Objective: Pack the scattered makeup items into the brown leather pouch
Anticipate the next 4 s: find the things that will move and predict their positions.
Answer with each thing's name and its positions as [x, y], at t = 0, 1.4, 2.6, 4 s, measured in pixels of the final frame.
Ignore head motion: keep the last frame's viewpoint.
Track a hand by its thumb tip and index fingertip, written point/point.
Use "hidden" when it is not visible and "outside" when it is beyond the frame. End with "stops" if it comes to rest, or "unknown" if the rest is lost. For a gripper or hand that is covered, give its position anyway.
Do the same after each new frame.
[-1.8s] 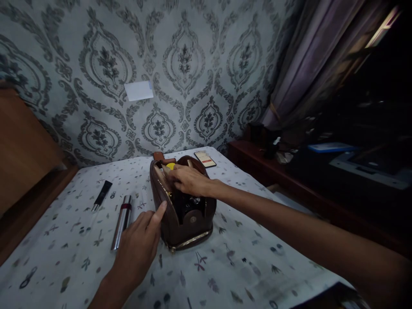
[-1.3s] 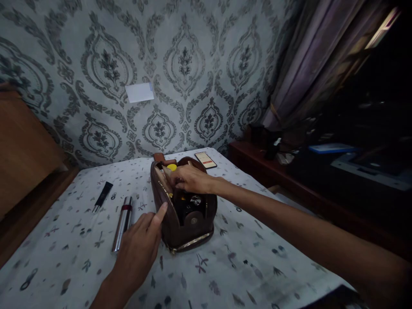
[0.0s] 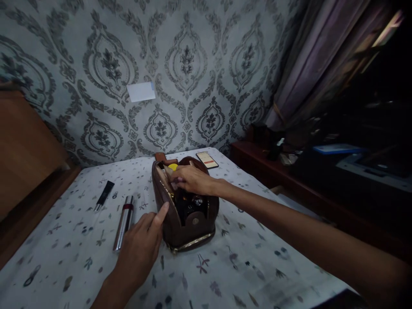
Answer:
black cosmetic tube: [105, 195] [105, 195] [104, 194] [110, 231]
silver bottle with red band: [124, 223] [119, 226] [118, 234] [118, 228]
left hand: [161, 224]/[170, 201] [118, 226]/[125, 220] [102, 205]/[97, 204] [82, 240]/[85, 237]
right hand: [180, 182]/[175, 186] [126, 224]/[123, 226] [132, 247]/[117, 234] [127, 225]/[126, 240]

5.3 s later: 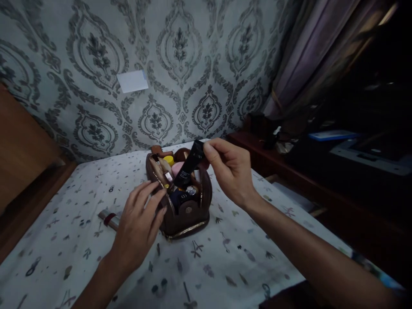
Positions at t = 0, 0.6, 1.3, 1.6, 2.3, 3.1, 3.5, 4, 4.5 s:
black cosmetic tube: [189, 166] [168, 179] [167, 184] [165, 183] [168, 186] [180, 162] [177, 168] [170, 172] [174, 167]
left hand: [160, 206]/[167, 193] [160, 205]/[166, 192] [160, 204]/[167, 191] [159, 204]/[166, 191] [159, 201]/[164, 194] [170, 190]/[159, 187] [168, 189]/[159, 186] [167, 187]/[159, 188] [166, 186]/[161, 187]
right hand: [203, 143]/[200, 160] [171, 164]/[180, 178] [167, 174]/[171, 184] [166, 174]/[167, 183] [169, 174]/[164, 177] [183, 148]/[178, 151] [178, 155]/[173, 158] [173, 160]/[169, 166] [176, 155]/[169, 155]

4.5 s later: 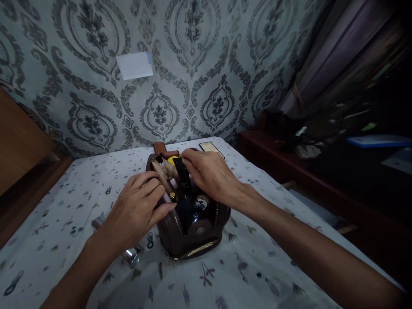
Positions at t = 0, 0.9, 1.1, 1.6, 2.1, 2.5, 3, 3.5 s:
black cosmetic tube: [183, 175] [176, 180] [172, 186] [171, 182] [172, 182] [171, 180] [169, 180] [166, 184]
silver bottle with red band: [125, 251] [125, 251] [125, 251] [125, 251] [125, 251] [125, 251] [125, 251] [111, 246]
left hand: [173, 202]/[166, 200] [171, 200]/[165, 203] [172, 200]/[165, 202] [172, 199]/[165, 201] [173, 200]/[165, 199] [172, 200]/[166, 197] [162, 198]/[165, 185] [92, 222]/[95, 209]
right hand: [186, 160]/[176, 158] [179, 162]/[176, 170] [175, 168]/[172, 176] [174, 176]/[168, 168] [177, 182]/[165, 164] [177, 180]/[165, 163] [179, 180]/[164, 168] [181, 190]/[177, 188]

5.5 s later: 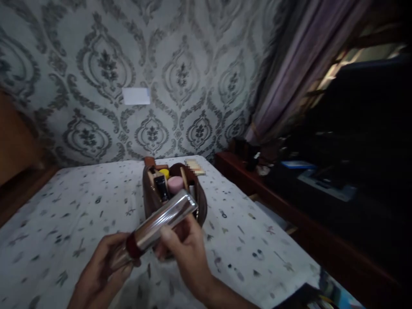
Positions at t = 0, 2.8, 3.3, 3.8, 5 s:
silver bottle with red band: [153, 229] [182, 166] [175, 180] [176, 167] [186, 190]
right hand: [160, 228]/[163, 221] [181, 159]/[188, 160] [169, 161]/[176, 169] [172, 153]/[180, 158] [194, 199]/[186, 180]

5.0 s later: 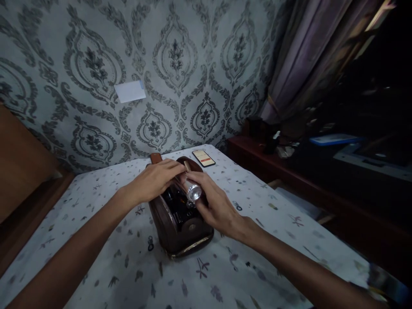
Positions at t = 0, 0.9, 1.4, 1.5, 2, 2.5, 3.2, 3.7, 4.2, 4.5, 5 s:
silver bottle with red band: [188, 186] [182, 164] [176, 174] [176, 175] [178, 182] [177, 189] [181, 186] [180, 189] [179, 191] [182, 189] [187, 188]
left hand: [174, 176]/[186, 175] [180, 174]/[181, 167] [182, 174]/[163, 141] [183, 175]/[166, 142] [185, 180]/[176, 150] [183, 183]/[182, 171] [185, 174]/[180, 166] [168, 179]/[179, 172] [163, 176]/[177, 173] [167, 174]/[175, 172] [169, 173]/[176, 171]
right hand: [198, 195]/[184, 177] [205, 198]/[197, 176] [203, 197]/[190, 188] [203, 197]/[190, 191] [198, 204]/[188, 199] [198, 204]/[187, 199] [183, 203]/[181, 193] [201, 199]/[191, 193] [206, 204]/[200, 191] [201, 209]/[198, 201] [204, 208]/[199, 194]

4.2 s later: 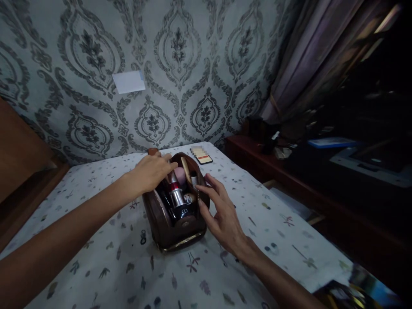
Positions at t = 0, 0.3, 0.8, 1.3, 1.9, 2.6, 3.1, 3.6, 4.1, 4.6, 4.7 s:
silver bottle with red band: [174, 186] [178, 184] [183, 184] [183, 183] [178, 185] [175, 187] [176, 188] [175, 190] [182, 184] [185, 170] [189, 169]
left hand: [159, 171]/[173, 169] [163, 169]/[172, 168] [165, 168]/[173, 166] [164, 170]/[173, 168] [166, 171]/[174, 174] [165, 171]/[174, 175] [161, 171]/[172, 175] [163, 172]/[176, 172] [168, 177]/[175, 174] [165, 172]/[166, 164] [170, 173]/[167, 167]
right hand: [201, 201]/[195, 187] [196, 205]/[193, 197] [198, 204]/[194, 190] [200, 205]/[197, 185] [192, 204]/[190, 197] [187, 216]/[180, 209] [187, 216]/[184, 208] [188, 212]/[188, 206] [183, 195]/[180, 179] [198, 176]/[193, 168] [203, 175]/[199, 167]

